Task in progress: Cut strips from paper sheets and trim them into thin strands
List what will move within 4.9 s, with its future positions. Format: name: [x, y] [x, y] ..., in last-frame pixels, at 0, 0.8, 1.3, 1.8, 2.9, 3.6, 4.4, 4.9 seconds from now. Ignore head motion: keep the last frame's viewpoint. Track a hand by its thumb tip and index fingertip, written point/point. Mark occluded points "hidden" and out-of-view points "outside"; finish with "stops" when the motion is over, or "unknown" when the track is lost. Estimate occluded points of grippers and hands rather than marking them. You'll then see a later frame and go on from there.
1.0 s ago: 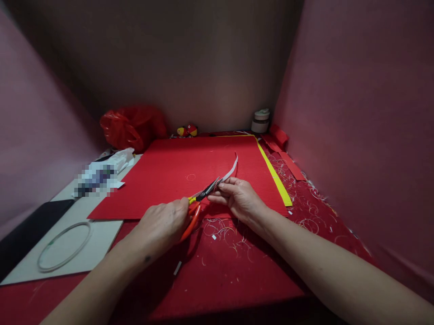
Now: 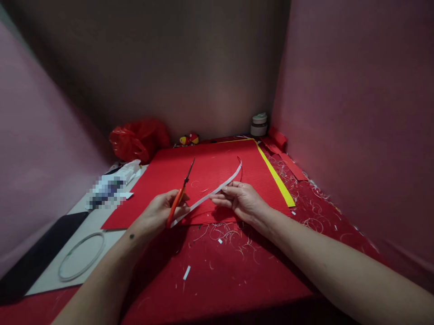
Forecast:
orange and yellow handled scissors: [182, 190] [170, 188] [137, 186] [176, 186] [174, 163] [192, 167] [197, 180] [194, 180]
long white paper strip: [214, 191] [202, 200] [244, 146] [190, 217] [195, 212] stops
left hand: [195, 208]/[189, 204] [179, 207]/[178, 199] [160, 190]/[159, 184] [193, 199]/[189, 198] [191, 182]/[189, 177] [201, 186]/[196, 187] [204, 203]/[200, 200] [200, 201]/[202, 195]
right hand: [222, 189]/[225, 188] [206, 195]/[207, 203] [260, 84]/[259, 70] [214, 183]/[216, 180] [223, 179]/[227, 178] [225, 179]/[230, 179] stops

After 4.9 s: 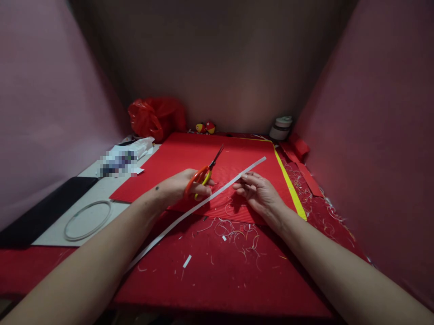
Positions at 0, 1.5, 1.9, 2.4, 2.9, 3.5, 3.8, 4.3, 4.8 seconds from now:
orange and yellow handled scissors: [208, 171] [209, 198] stops
long white paper strip: [203, 203] [229, 184] stops
left hand: [211, 193]/[212, 187] [200, 211]/[193, 213] [203, 209]/[197, 210] [207, 208]/[197, 209] [199, 207]/[195, 209] [195, 207]/[193, 207] [202, 207]/[198, 209] [202, 206]/[197, 207] [198, 208]/[196, 208]
right hand: [242, 177]/[245, 176] [236, 181]/[239, 181] [236, 181]/[239, 181] [236, 180]/[239, 181] [235, 181]/[238, 181] [235, 181]/[238, 182] [234, 185]/[236, 183] [233, 185]/[235, 184] [237, 179]/[240, 179]

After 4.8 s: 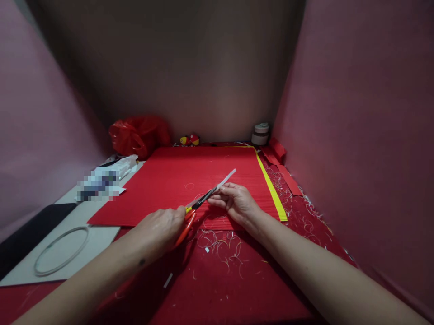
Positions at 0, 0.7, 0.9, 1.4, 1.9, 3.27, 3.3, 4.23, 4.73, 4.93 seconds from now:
long white paper strip: [210, 194] [207, 192] [207, 193] [204, 196] [202, 197] [200, 198] [197, 198] [187, 201] [184, 203] [183, 203]
left hand: [179, 223]/[180, 223] [180, 223]/[180, 224] [180, 223]/[180, 223] [186, 220]/[183, 223] [187, 222]/[183, 223] [188, 223]/[185, 224] [189, 224]/[185, 223] [189, 222]/[187, 221] [191, 226]/[190, 222] [187, 228]/[192, 217]

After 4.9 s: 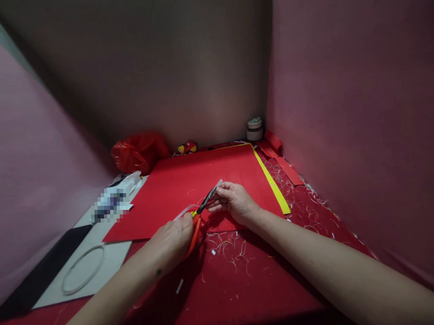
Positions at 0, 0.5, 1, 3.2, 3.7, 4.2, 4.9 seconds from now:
orange and yellow handled scissors: [198, 212] [199, 213] [199, 213] [195, 203] [184, 192] [198, 206] [198, 206]
long white paper strip: [184, 210] [183, 211] [181, 213] [210, 199] [188, 208] [190, 205] [190, 203]
left hand: [192, 234]/[197, 222] [197, 230]/[196, 226] [198, 233]/[194, 232] [199, 219]/[195, 222] [183, 203]/[177, 212] [188, 222]/[188, 225] [183, 225]/[189, 222]

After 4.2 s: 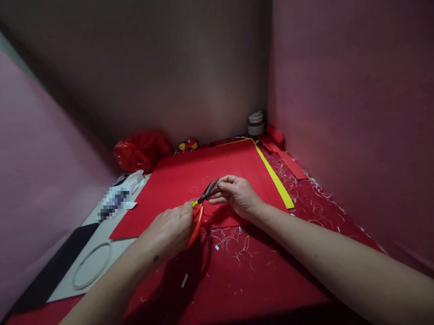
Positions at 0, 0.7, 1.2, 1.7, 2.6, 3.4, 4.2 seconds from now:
orange and yellow handled scissors: [199, 202] [200, 203] [201, 205] [190, 202] [168, 196] [157, 197] [162, 196]
long white paper strip: [191, 201] [192, 200] [191, 201] [173, 219] [183, 205] [177, 205] [179, 209]
right hand: [216, 184]/[221, 184] [217, 186]/[222, 185] [218, 187]/[222, 185] [222, 182]/[223, 181] [234, 171]/[237, 170] [244, 168]/[244, 170] [233, 192]/[230, 186]

